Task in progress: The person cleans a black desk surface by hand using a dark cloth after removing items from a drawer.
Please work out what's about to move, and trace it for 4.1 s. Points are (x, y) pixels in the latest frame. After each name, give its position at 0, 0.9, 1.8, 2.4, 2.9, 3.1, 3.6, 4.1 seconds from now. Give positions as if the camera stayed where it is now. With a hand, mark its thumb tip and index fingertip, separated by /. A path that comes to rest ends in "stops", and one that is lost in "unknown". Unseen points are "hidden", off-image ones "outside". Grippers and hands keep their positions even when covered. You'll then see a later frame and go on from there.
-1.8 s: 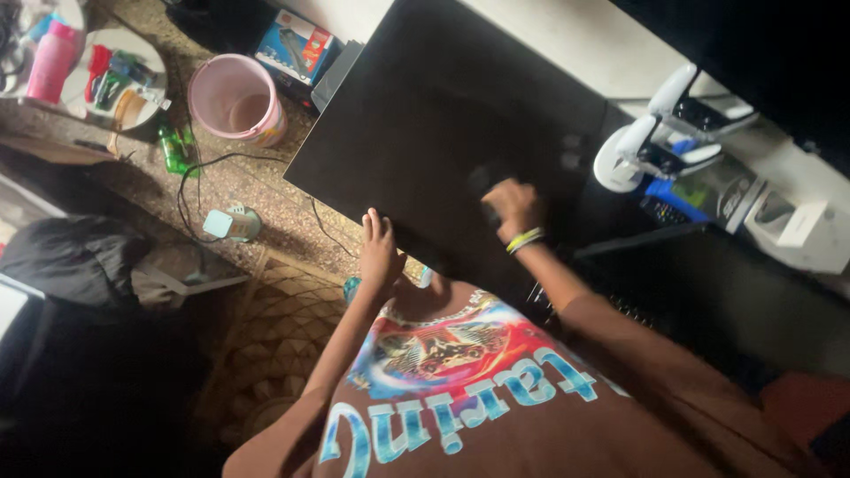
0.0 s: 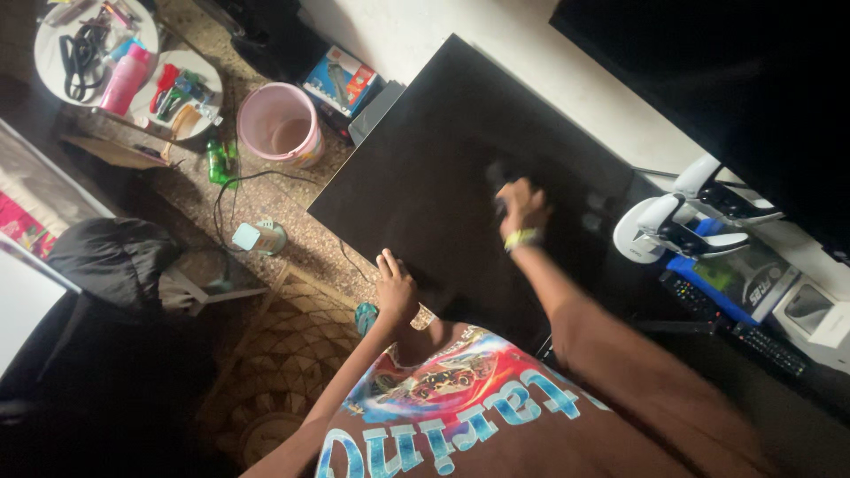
dark cleaning cloth: (507, 186) (467, 116) (538, 251) (495, 247) (531, 253) (538, 245) (520, 232) (428, 209)
left hand: (406, 285)/(393, 258) (415, 301)/(406, 264) (411, 296)/(409, 273) (413, 281)/(409, 263) (425, 282)/(421, 264) (425, 279)/(420, 262) (424, 288)/(421, 256) (422, 297)/(429, 267)
right hand: (498, 201)/(498, 201) (455, 145)/(452, 120) (512, 259)/(518, 244) (522, 242)/(520, 235) (545, 249)/(557, 232) (511, 257)/(536, 229) (505, 248)/(506, 240) (435, 225)/(422, 213)

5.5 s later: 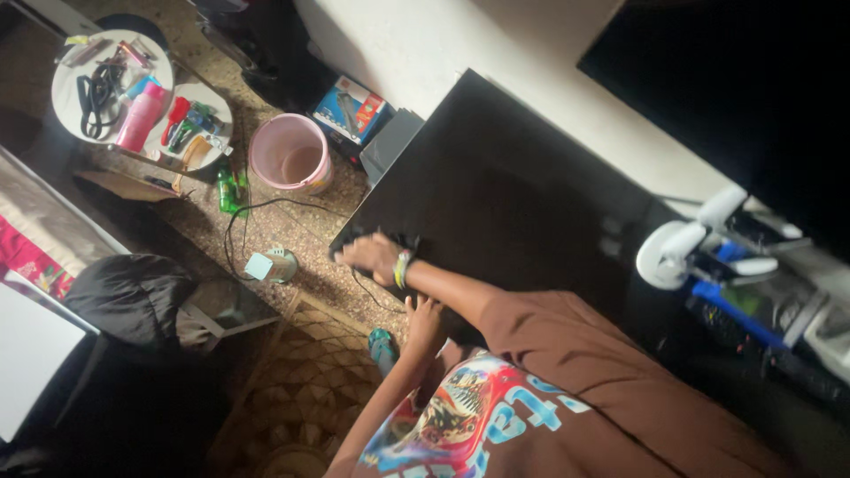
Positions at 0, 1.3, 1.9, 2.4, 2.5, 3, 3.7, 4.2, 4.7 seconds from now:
dark cleaning cloth: (376, 250) (449, 265) (470, 295) (504, 228) (461, 262) (510, 225) (449, 254) (482, 201) (513, 186)
left hand: (436, 323)/(450, 288) (429, 340)/(419, 297) (454, 308)/(433, 253) (455, 330)/(430, 258) (457, 324)/(430, 256) (448, 320)/(430, 252) (432, 289)/(425, 247) (436, 318)/(419, 249) (437, 329)/(417, 253)
right hand: (373, 268)/(339, 255) (441, 290)/(435, 274) (467, 308)/(461, 297) (495, 249)/(489, 236) (464, 282)/(453, 266) (500, 248)/(492, 234) (452, 274)/(443, 252) (474, 224)/(471, 202) (497, 204)/(494, 184)

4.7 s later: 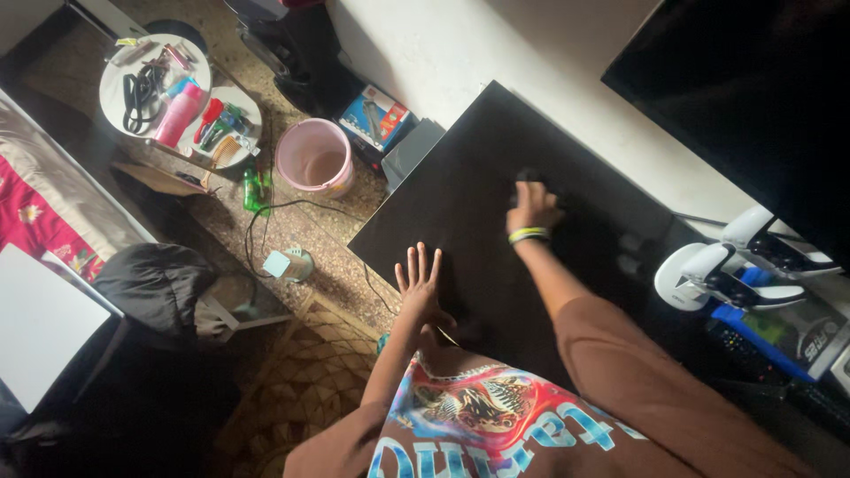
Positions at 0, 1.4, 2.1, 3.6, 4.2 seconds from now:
dark cleaning cloth: (534, 191) (454, 221) (492, 214) (526, 295) (445, 224)
left hand: (450, 328)/(435, 251) (455, 328)/(439, 253) (450, 304)/(442, 249) (468, 302)/(463, 262) (469, 338)/(454, 309)
right hand: (517, 209)/(515, 188) (451, 237)/(444, 219) (492, 229)/(478, 214) (518, 312)/(517, 294) (443, 241)/(430, 230)

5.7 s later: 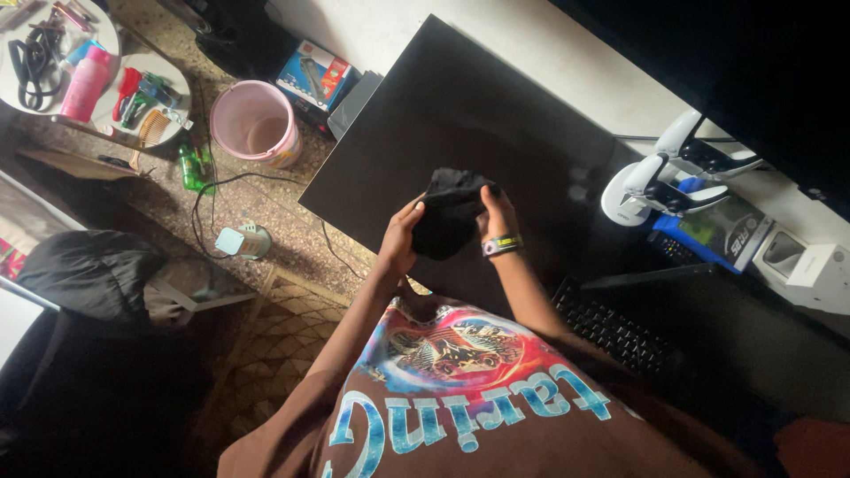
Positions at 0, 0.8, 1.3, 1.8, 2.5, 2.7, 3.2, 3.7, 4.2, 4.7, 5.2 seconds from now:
dark cleaning cloth: (450, 211) (496, 191) (470, 168) (445, 200) (436, 96) (441, 207) (441, 128) (390, 110) (388, 166) (431, 179) (357, 175)
left hand: (424, 205)/(434, 192) (413, 216)/(385, 190) (416, 265)/(386, 197) (414, 264)/(387, 197) (405, 248)/(390, 194) (395, 232)/(391, 192) (411, 256)/(392, 199) (415, 247)/(394, 196) (397, 257)/(397, 243) (388, 256)/(390, 237) (380, 276)/(369, 251)
right hand: (486, 191)/(478, 181) (512, 193)/(499, 188) (449, 203)/(441, 180) (432, 227)/(424, 203) (420, 135)/(410, 110) (421, 233)/(418, 215) (419, 157)/(417, 137) (357, 139)/(363, 109) (389, 192)/(380, 188) (416, 195)/(417, 173) (365, 207)/(346, 197)

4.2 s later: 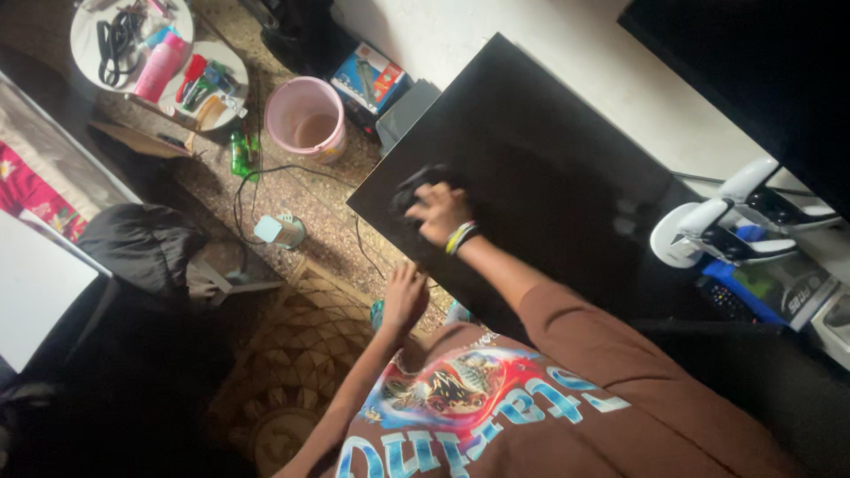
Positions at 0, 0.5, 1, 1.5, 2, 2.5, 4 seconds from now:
dark cleaning cloth: (426, 194) (469, 211) (394, 198) (503, 311) (532, 291) (560, 223) (540, 215)
left hand: (425, 287)/(427, 272) (416, 286)/(421, 267) (406, 308)/(398, 282) (438, 290)/(447, 269) (452, 294)/(456, 267) (474, 314)/(450, 248) (472, 304)/(458, 248)
right hand: (425, 220)/(416, 215) (451, 225)/(455, 204) (398, 231)/(380, 219) (502, 327)/(491, 318) (572, 282)/(578, 266) (532, 230)/(535, 209) (511, 222)/(525, 205)

